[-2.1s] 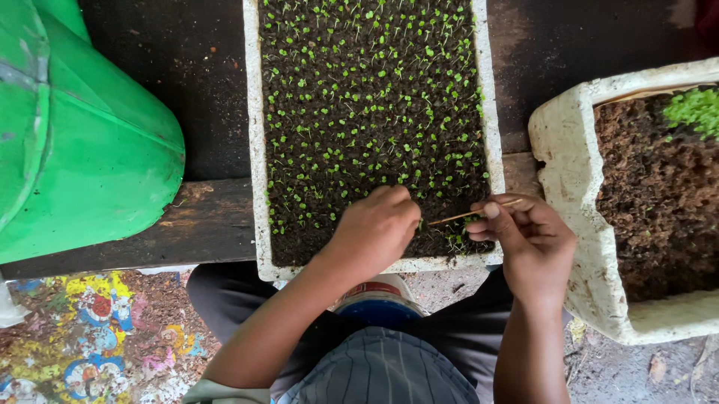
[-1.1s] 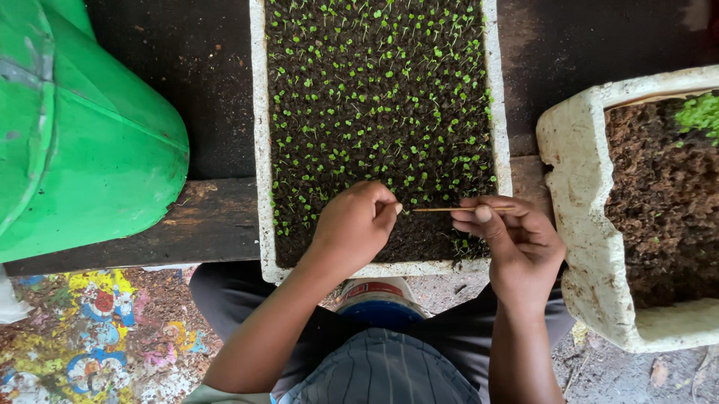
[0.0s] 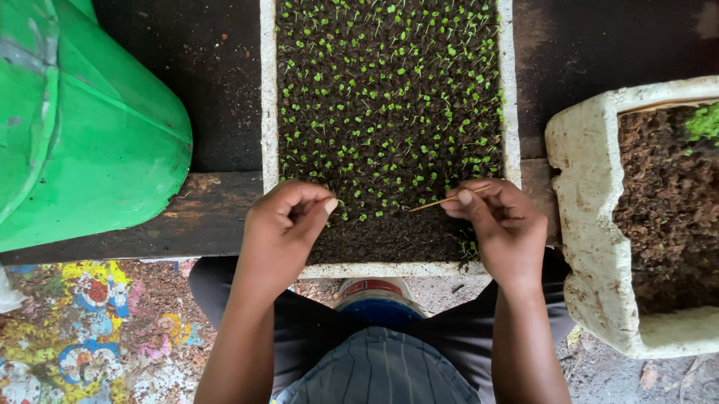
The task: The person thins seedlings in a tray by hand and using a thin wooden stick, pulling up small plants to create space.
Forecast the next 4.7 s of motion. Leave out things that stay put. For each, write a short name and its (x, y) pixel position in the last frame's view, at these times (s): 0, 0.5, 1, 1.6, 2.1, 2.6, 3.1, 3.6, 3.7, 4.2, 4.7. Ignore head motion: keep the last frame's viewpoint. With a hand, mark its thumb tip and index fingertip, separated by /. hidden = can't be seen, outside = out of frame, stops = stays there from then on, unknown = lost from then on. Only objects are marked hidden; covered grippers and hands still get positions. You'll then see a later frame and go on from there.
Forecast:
thin wooden stick: (451, 199) (449, 199) (498, 193) (357, 216) (292, 220) (293, 221) (289, 225) (285, 233) (297, 232) (571, 262) (562, 269)
tiny green seedling: (342, 205) (319, 217) (257, 225) (271, 245) (274, 235) (272, 235) (272, 236) (269, 232) (269, 232) hidden hidden
left hand: (327, 204)/(334, 203) (303, 219)/(311, 217) (244, 223)/(242, 226) (265, 253)/(271, 242) (271, 240)/(274, 235) (268, 239)/(271, 236) (266, 238)/(270, 234) (245, 240)/(249, 239) (243, 241)/(244, 253) (361, 266)/(362, 252) (463, 255)/(462, 252)
right hand: (464, 194)/(462, 188) (450, 197)/(453, 192) (522, 199)/(522, 182) (369, 211)/(367, 203) (300, 216)/(294, 209) (306, 217)/(299, 209) (296, 222)/(289, 216) (293, 234)/(289, 226) (308, 230)/(302, 223) (589, 268)/(587, 255) (593, 280)/(591, 268)

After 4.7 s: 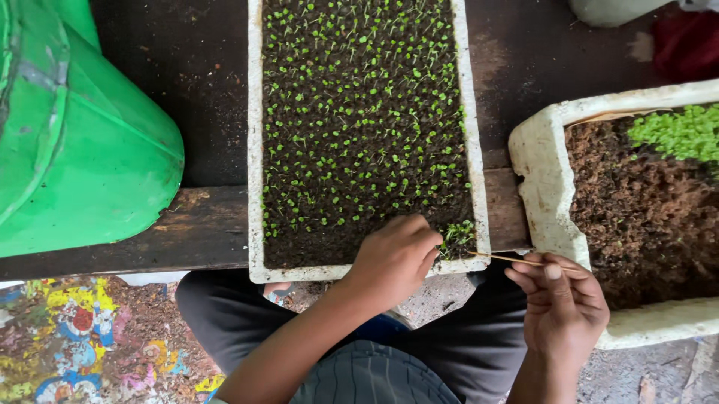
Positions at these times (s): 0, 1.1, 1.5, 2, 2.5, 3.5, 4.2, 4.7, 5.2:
thin wooden stick: (525, 261) (542, 284) (469, 273) (310, 224) (299, 217) (293, 222) (305, 220) (518, 238) (484, 218)
tiny green seedling: hidden (444, 235) (334, 229) (269, 252) (271, 242) (274, 243) (280, 248) stops
left hand: (434, 252)/(432, 249) (435, 233)/(440, 233) (317, 219)/(320, 220) (257, 243)/(263, 246) (259, 236)/(252, 240) (264, 236)/(260, 246) (262, 239)/(257, 246) (347, 291)/(349, 285) unknown
right hand: (552, 270)/(550, 260) (564, 272)/(552, 260) (479, 265)/(459, 261) (328, 217)/(319, 212) (308, 210)/(302, 206) (299, 218)/(293, 215) (315, 219)/(312, 214) (530, 239)/(529, 232) (507, 223)/(507, 212)

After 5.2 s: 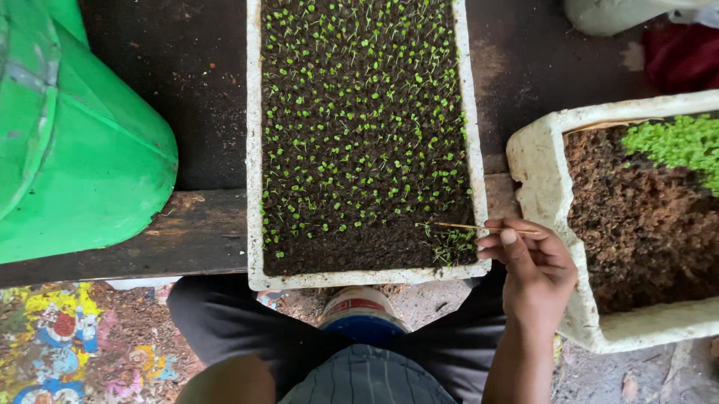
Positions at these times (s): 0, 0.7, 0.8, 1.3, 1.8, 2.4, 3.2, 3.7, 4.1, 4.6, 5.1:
thin wooden stick: (488, 228) (471, 223) (473, 225) (480, 223) (350, 224) (314, 229) (321, 223) (310, 230) (281, 237) (406, 210) (478, 230)
tiny green seedling: (425, 227) (427, 232) (427, 233) (378, 237) (275, 244) hidden hidden (297, 248) stops
right hand: (510, 234)/(510, 223) (488, 222)/(486, 215) (491, 223)/(488, 216) (505, 223)/(497, 215) (365, 219)/(359, 211) (322, 224)/(316, 217) (325, 220)/(320, 215) (313, 229)/(307, 227) (277, 237)/(269, 233) (412, 215)/(412, 203) (496, 230)/(495, 224)

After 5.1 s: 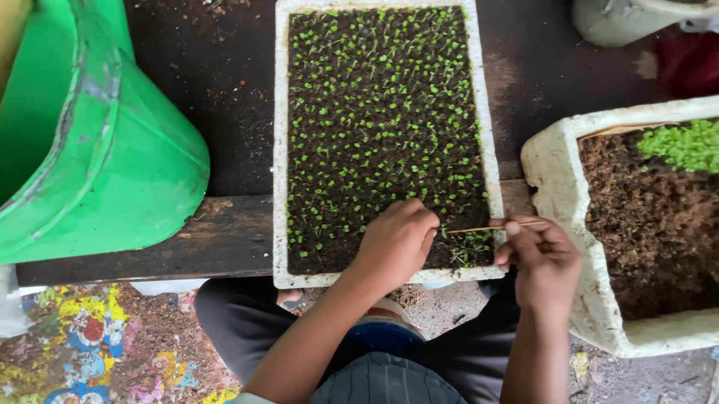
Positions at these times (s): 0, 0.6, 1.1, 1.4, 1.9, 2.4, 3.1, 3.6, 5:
thin wooden stick: (494, 227) (486, 225) (488, 233) (484, 226) (363, 223) (354, 222) (352, 221) (343, 225) (484, 224)
tiny green seedling: hidden (442, 236) (442, 236) (392, 232) hidden hidden hidden hidden (332, 248)
left hand: (430, 233)/(429, 234) (435, 238)/(440, 234) (424, 238)/(431, 242) (383, 238)/(390, 228) (312, 239)/(336, 222) (313, 234)/(345, 214) (315, 236)/(343, 215) (290, 232)/(296, 233) (429, 231)/(429, 236)
right hand: (511, 226)/(511, 220) (499, 221)/(498, 215) (505, 227)/(506, 220) (502, 224)/(501, 216) (373, 218)/(372, 209) (360, 217)/(358, 210) (357, 217)/(356, 211) (344, 225)/(345, 218) (499, 218)/(500, 214)

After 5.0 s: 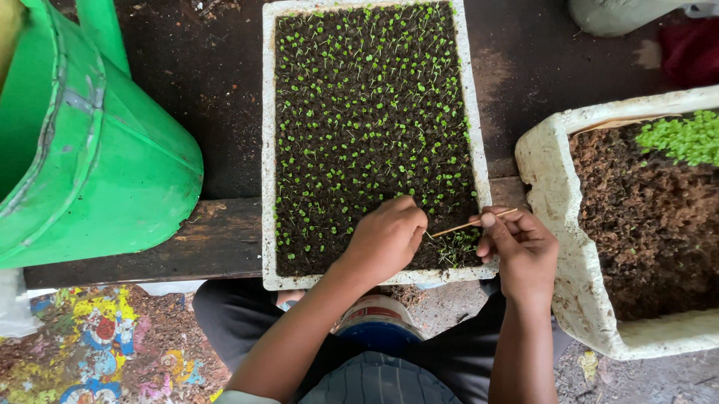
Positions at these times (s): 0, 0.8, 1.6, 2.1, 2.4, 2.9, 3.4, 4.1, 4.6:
thin wooden stick: (473, 222) (383, 228) (351, 218) (354, 217) (354, 217) (347, 224) (417, 213) (534, 260) (521, 254)
tiny green seedling: (429, 236) (335, 255) (336, 239) stops
left hand: (418, 230)/(418, 235) (318, 239)/(323, 249) (312, 224)/(312, 238) (314, 223)/(317, 234) (313, 220)/(318, 234) (300, 227)/(301, 236) (326, 249)/(307, 259) (433, 253)/(431, 256) (429, 243)/(429, 243)
right hand: (488, 217)/(489, 212) (401, 217)/(399, 210) (356, 215)/(354, 207) (361, 210)/(358, 203) (359, 212)/(358, 206) (349, 223)/(347, 222) (431, 218)/(430, 210) (555, 264)/(554, 253) (542, 257)/(540, 246)

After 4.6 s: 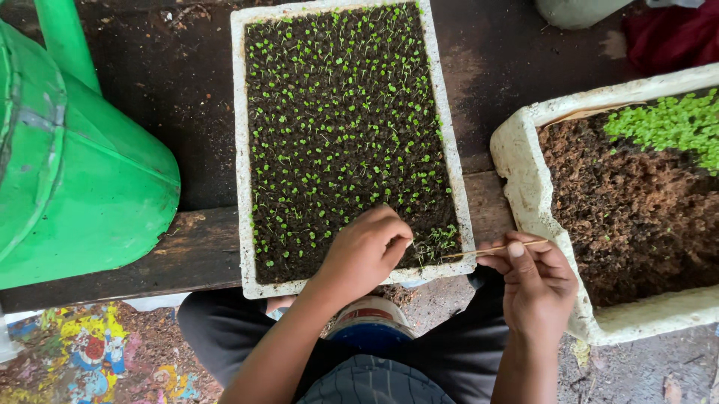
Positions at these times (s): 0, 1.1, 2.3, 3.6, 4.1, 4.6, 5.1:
thin wooden stick: (495, 248) (473, 263) (354, 224) (340, 226) (435, 224) (474, 257) (455, 256)
tiny green seedling: (416, 247) (420, 244) (330, 242) stops
left hand: (405, 242)/(405, 242) (406, 242)/(405, 243) (311, 232)/(310, 241) (281, 234)/(285, 243) (344, 276)/(345, 275) (419, 279)/(409, 265) (412, 266)/(406, 264)
right hand: (515, 250)/(512, 238) (429, 264)/(431, 254) (356, 224)/(356, 215) (341, 228)/(339, 224) (440, 227)/(444, 218) (485, 263)/(487, 251) (464, 259)/(465, 249)

